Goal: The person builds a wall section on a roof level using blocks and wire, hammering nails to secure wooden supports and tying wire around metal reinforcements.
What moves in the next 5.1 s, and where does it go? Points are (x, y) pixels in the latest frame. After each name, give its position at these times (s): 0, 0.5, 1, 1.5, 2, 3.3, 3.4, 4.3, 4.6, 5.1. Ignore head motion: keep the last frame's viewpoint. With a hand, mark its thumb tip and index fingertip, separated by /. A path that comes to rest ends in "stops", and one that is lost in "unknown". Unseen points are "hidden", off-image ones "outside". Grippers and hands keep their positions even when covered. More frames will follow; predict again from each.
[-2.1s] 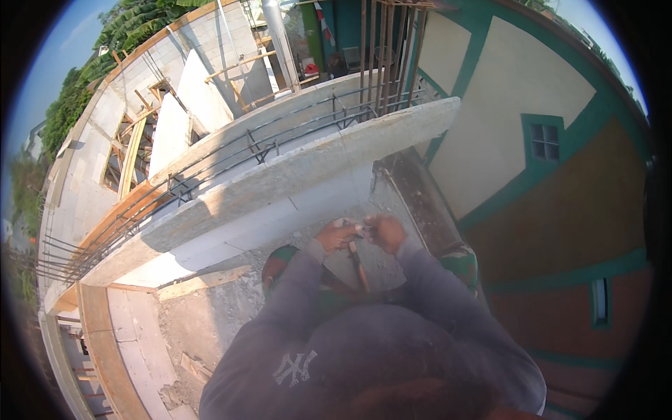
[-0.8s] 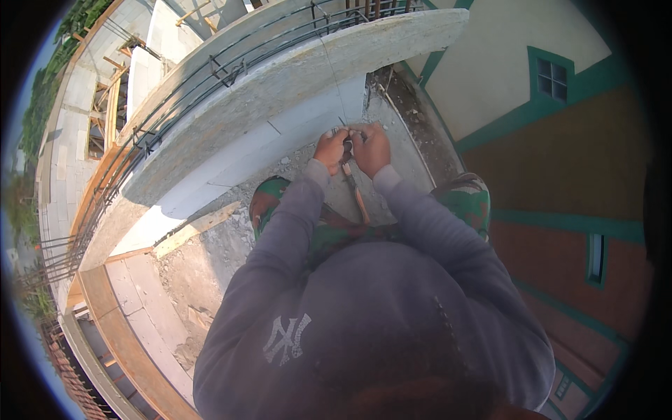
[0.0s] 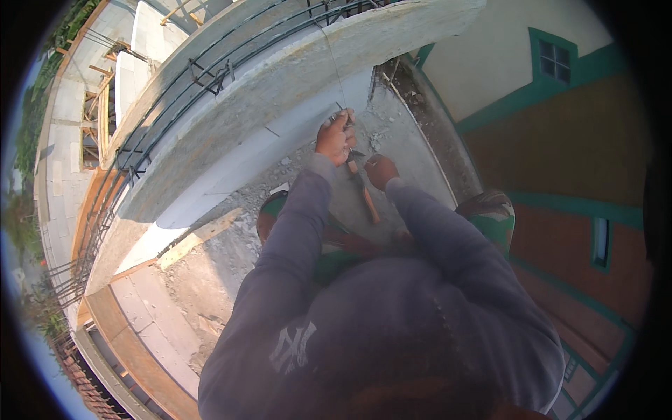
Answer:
claw hammer with wooden handle: (363, 187) (358, 177) (383, 140) (388, 149) (379, 136) (383, 134) (392, 141) (374, 124) stops
bunch of nails: (346, 134) (344, 133) (346, 132) (344, 132) (341, 132) (340, 131) (341, 129) (335, 126) stops
left hand: (344, 112)/(351, 112) (341, 114)/(350, 114) (342, 113)/(350, 113) (340, 112)/(350, 111) (339, 111)/(351, 112) (335, 108)/(346, 107) stops
right hand: (364, 165)/(371, 163) (360, 200)/(370, 191) (401, 161)/(407, 154) (407, 148)/(415, 144) (403, 140)/(410, 135) (401, 136)/(405, 134) (401, 138)/(404, 135) (398, 134)/(403, 133) stops

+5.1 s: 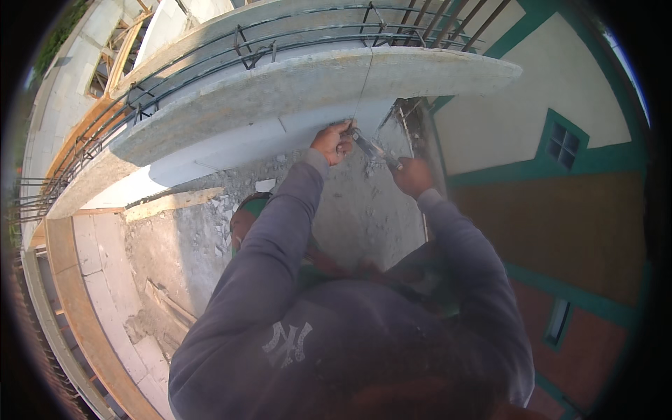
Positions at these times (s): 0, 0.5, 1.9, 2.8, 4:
claw hammer with wooden handle: (378, 151) (377, 152) (381, 157) (387, 168) (373, 145)
bunch of nails: (343, 142) (344, 141) (341, 144) (305, 65) (304, 66)
left hand: (348, 121)/(356, 126) (349, 120)/(356, 123) (345, 125)/(351, 127) (327, 76)/(300, 58) (329, 76)/(300, 57)

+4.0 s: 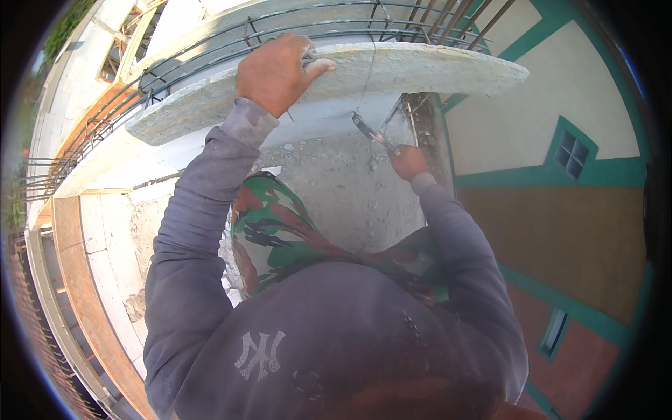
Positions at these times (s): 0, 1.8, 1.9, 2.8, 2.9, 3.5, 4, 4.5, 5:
claw hammer with wooden handle: (378, 138) (462, 274) (462, 280) hidden hidden hidden (71, 330) (89, 269) (121, 307)
bunch of nails: (309, 58) hidden hidden outside outside outside (137, 397) (126, 403) hidden
left hand: (333, 68)/(306, 49) (325, 78)/(323, 68) (324, 79)/(321, 69) (150, 396)/(160, 381) (128, 405)/(133, 384) (112, 408)/(109, 395) (129, 392)/(129, 386) (121, 402)/(121, 394) (174, 389)/(183, 391)
right hand: (391, 154)/(395, 155) (450, 288)/(459, 295) (451, 300)/(459, 308) (282, 416)/outside outside outside (91, 325)/(100, 317) (95, 252)/(103, 237) (139, 306)/(143, 292)

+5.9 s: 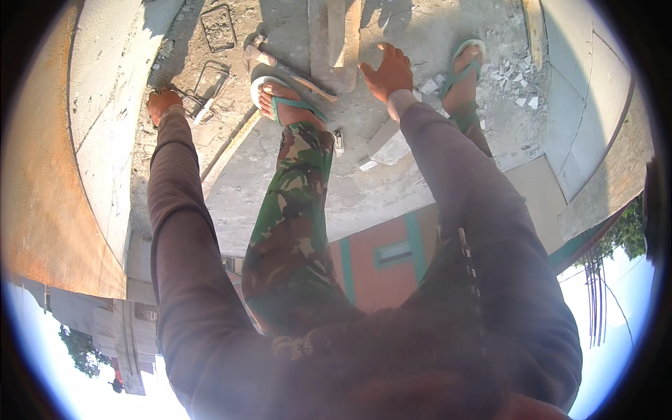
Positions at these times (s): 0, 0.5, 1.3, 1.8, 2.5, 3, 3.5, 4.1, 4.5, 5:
bunch of nails: hidden hidden hidden (489, 225) hidden (618, 341) hidden hidden hidden hidden
left hand: (165, 87)/(158, 93) (172, 82)/(160, 84) outside (523, 211)/(517, 160) unknown
right hand: (371, 59)/(382, 50) (366, 140)/(366, 137) (440, 199)/(433, 192) (513, 288)/(504, 272) (620, 337)/(622, 334) (611, 343)/(614, 338) (610, 347)/(612, 340) unknown

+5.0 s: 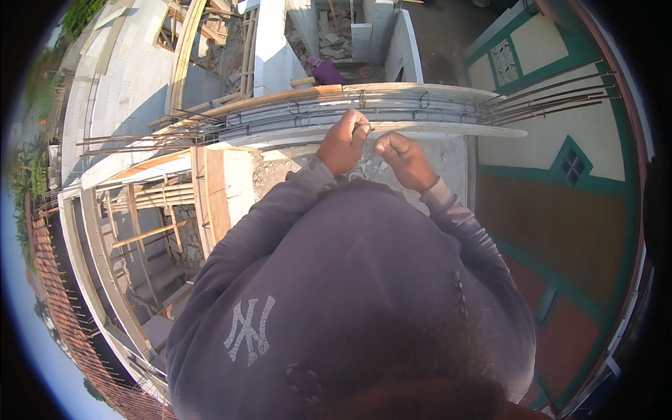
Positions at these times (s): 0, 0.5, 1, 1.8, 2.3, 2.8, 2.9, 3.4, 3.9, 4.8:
bunch of nails: (360, 128) (329, 121) (271, 124) (289, 140) (295, 176) (290, 176) (289, 176) (282, 175) (271, 193) (305, 216)
left hand: (368, 128)/(365, 125) (328, 105)/(340, 105) (247, 106)/(272, 98) (296, 132)/(301, 135) (304, 169)/(308, 174) (310, 170)/(315, 175) (312, 172)/(316, 177) (290, 165)/(296, 167) (283, 191)/(284, 191) (301, 208)/(311, 209)
right hand: (379, 147)/(380, 151) (357, 134)/(353, 137) (372, 127)/(366, 125) (374, 98)/(380, 99) (345, 94)/(345, 93) (344, 91)/(343, 87) (338, 98)/(335, 90) (303, 157)/(304, 157) (278, 174)/(283, 175) (329, 200)/(329, 204)

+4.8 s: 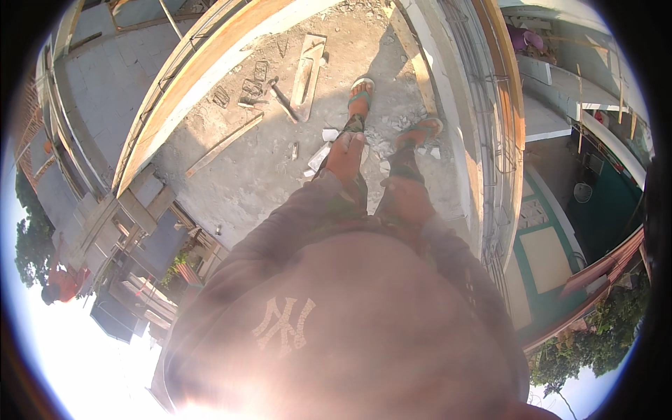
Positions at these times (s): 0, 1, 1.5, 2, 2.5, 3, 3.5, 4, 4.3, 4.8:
long thin pale wooden plank: (418, 68) (418, 68) (408, 54) (432, 74) (547, 142) (518, 131) (517, 142) (508, 139) (510, 173) hidden
bunch of nails: (352, 142) (343, 169) (329, 167) (344, 150) (487, 150) (555, 137) hidden hidden hidden hidden
left hand: (361, 135)/(364, 144) (353, 166)/(349, 169) (339, 163)/(337, 165) (357, 155)/(358, 154) (496, 158)/(486, 154) (560, 146)/(551, 144) (532, 140)/(529, 137) (498, 117)/(491, 116) (496, 108)/(491, 104) (520, 106)/(516, 99)
right hand: (390, 185)/(384, 180) (405, 134)/(407, 140) (418, 91)/(428, 87) (426, 150)/(436, 142) (533, 177)/(540, 166) (513, 157)/(510, 145) (510, 158)/(508, 147) (509, 156)/(508, 146) (525, 174)/(530, 172) (326, 145)/(321, 138)

